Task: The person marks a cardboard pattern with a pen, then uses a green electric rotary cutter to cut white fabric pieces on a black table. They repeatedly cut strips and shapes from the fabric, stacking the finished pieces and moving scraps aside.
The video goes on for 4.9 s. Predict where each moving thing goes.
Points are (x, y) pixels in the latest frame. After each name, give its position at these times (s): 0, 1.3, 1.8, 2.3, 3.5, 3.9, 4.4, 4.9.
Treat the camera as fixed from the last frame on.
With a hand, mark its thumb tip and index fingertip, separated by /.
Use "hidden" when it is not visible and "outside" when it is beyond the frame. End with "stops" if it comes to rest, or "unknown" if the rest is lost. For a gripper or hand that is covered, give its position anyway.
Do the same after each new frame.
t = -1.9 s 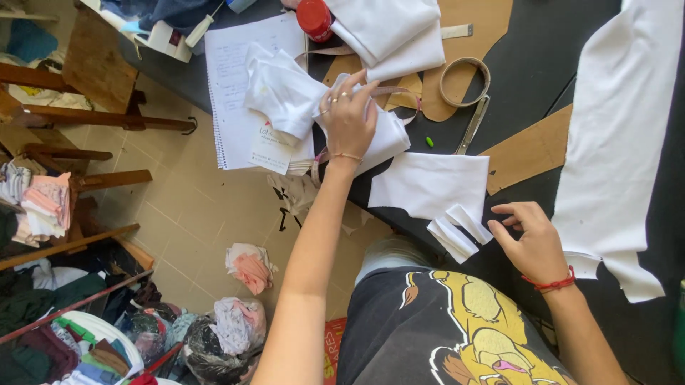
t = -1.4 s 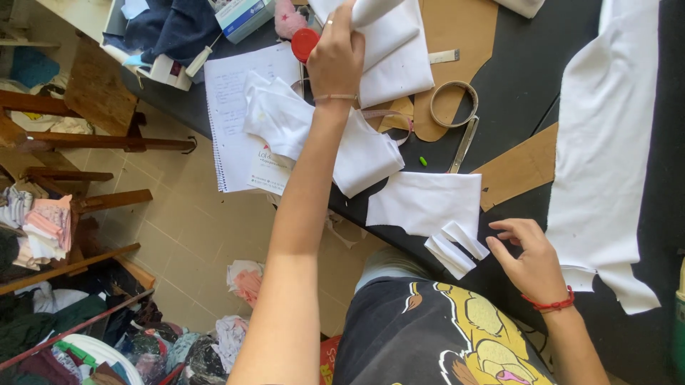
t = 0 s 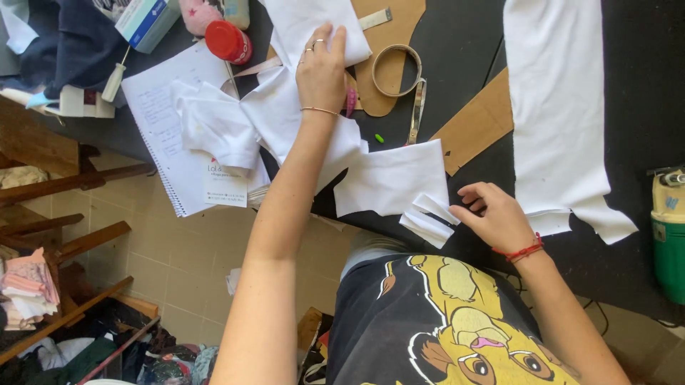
large folded white fabric piece: (319, 27) (419, 118) (419, 118) (419, 118) (430, 165) (426, 112) (404, 74) outside
small white fabric strip: (424, 231) (464, 251) (456, 218) (461, 182) (483, 135) hidden hidden hidden
left hand: (329, 60)/(338, 29) (425, 221)/(432, 220) (458, 211)/(465, 204) (457, 198)/(460, 179) (451, 245)/(444, 234) (400, 145)/(394, 122) (379, 134)/(382, 121) (302, 185)/(302, 176)
right hand: (453, 209)/(459, 197) (485, 249)/(475, 243) (471, 227)/(465, 209) (453, 191)/(459, 159) (489, 137)/(503, 123) (500, 158)/(498, 147) (435, 90)/(439, 54) outside

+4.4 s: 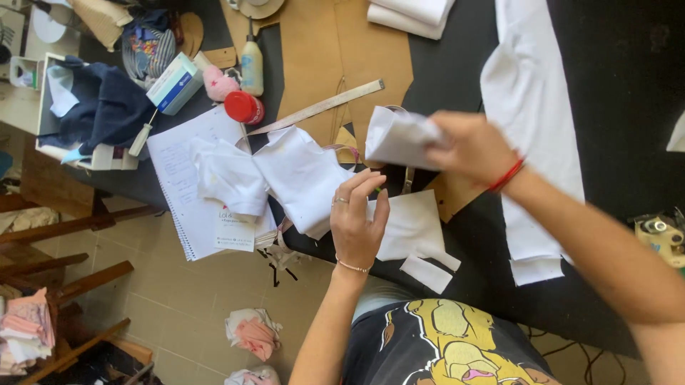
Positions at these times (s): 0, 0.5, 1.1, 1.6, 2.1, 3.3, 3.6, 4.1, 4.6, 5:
large folded white fabric piece: (401, 139) (425, 15) hidden hidden hidden hidden hidden hidden hidden hidden
folded white fabric piece: (300, 176) (300, 176) (304, 167) (312, 172) (381, 215) (380, 216) (376, 213) (376, 136) hidden hidden
small white fabric strip: (439, 257) (439, 257) (433, 247) (425, 261) (461, 269) hidden hidden hidden hidden hidden
small white fabric strip: (426, 274) (426, 274) (426, 274) (419, 271) (458, 272) hidden hidden hidden hidden hidden
left hand: (381, 192)/(384, 182) (311, 235)/(312, 227) (340, 213)/(320, 183) (319, 202)/(316, 183) (378, 245)/(360, 225) (367, 230)/(344, 209) (372, 260)/(376, 244) (322, 245)/(312, 237) (328, 270)/(324, 256) (443, 264)/(447, 264)
right hand: (429, 151)/(431, 122) (426, 16)/(438, 9) (440, 258)/(445, 249) (432, 272)/(436, 266) (465, 286)/(469, 275) (453, 239)/(446, 216) (390, 267)/(384, 240) (412, 133)/(404, 108) (432, 77)/(425, 61) (657, 257)/(659, 249)

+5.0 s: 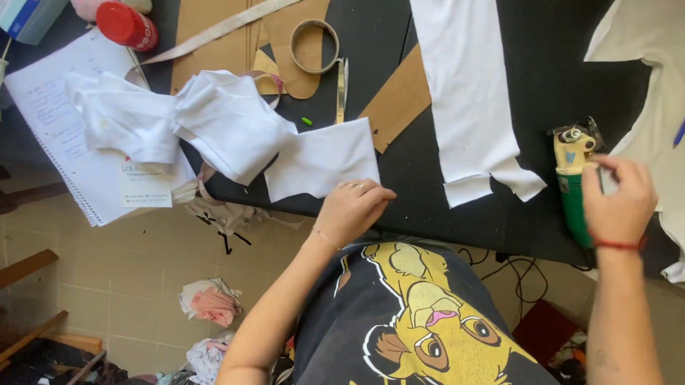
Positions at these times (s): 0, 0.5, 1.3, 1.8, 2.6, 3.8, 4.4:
green electric rotary cutter: (576, 182) (589, 177) (534, 243) (535, 218) (556, 187) (525, 148) (487, 158)
small white fabric rectangle: (468, 190) (479, 192) (404, 203) stops
left hand: (386, 198)/(390, 198) (459, 195)/(454, 186) (476, 189)/(486, 175) (473, 191)/(487, 178) (468, 207)/(481, 183) stops
right hand: (581, 167)/(583, 158) (570, 193)/(612, 176) (508, 251)/(525, 232) (520, 221)/(525, 202) (554, 207)/(549, 178) (548, 168)/(528, 140) (512, 177)/(496, 145)

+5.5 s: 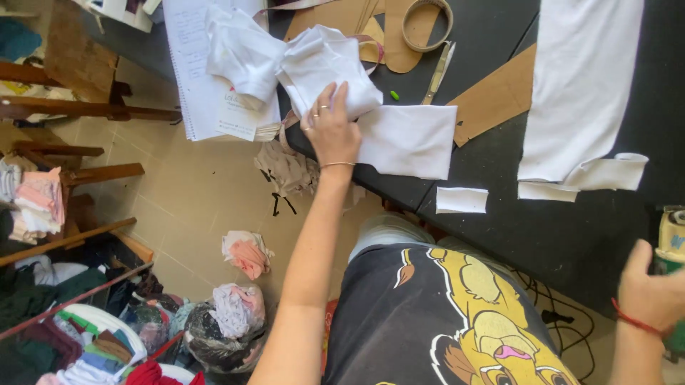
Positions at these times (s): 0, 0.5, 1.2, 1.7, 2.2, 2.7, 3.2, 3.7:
folded white fabric piece: (330, 75) (395, 110) (400, 129) (398, 129) (398, 129) (398, 129) (400, 127) (409, 130)
left hand: (346, 129)/(346, 87) (386, 149)/(397, 132) (415, 163)/(411, 146) (432, 167)/(428, 177) (444, 182)/(441, 184) (447, 193)/(444, 182) (409, 158)/(395, 145) (385, 145)/(378, 138)
right hand: (636, 236)/(655, 229) (557, 190)/(576, 186) (566, 205)/(573, 200) (556, 197)/(567, 194) (528, 193)/(532, 199) (452, 199)/(456, 196) (465, 190)/(466, 187) (463, 163)/(462, 149)

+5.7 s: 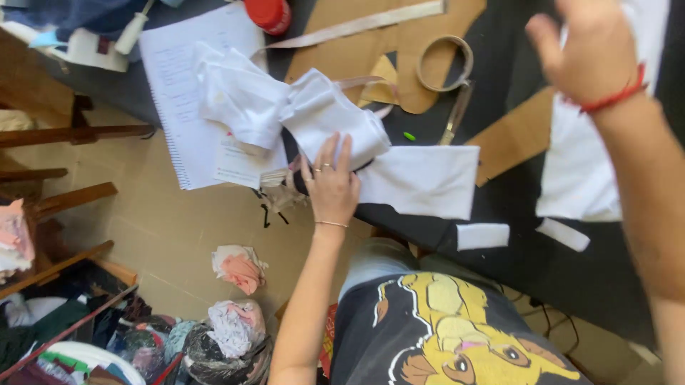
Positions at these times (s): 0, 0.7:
folded white fabric piece: (334, 120) (405, 175)
narrow white fabric strip: (563, 234) (503, 263)
left hand: (350, 177)/(346, 140) (395, 222)/(412, 197)

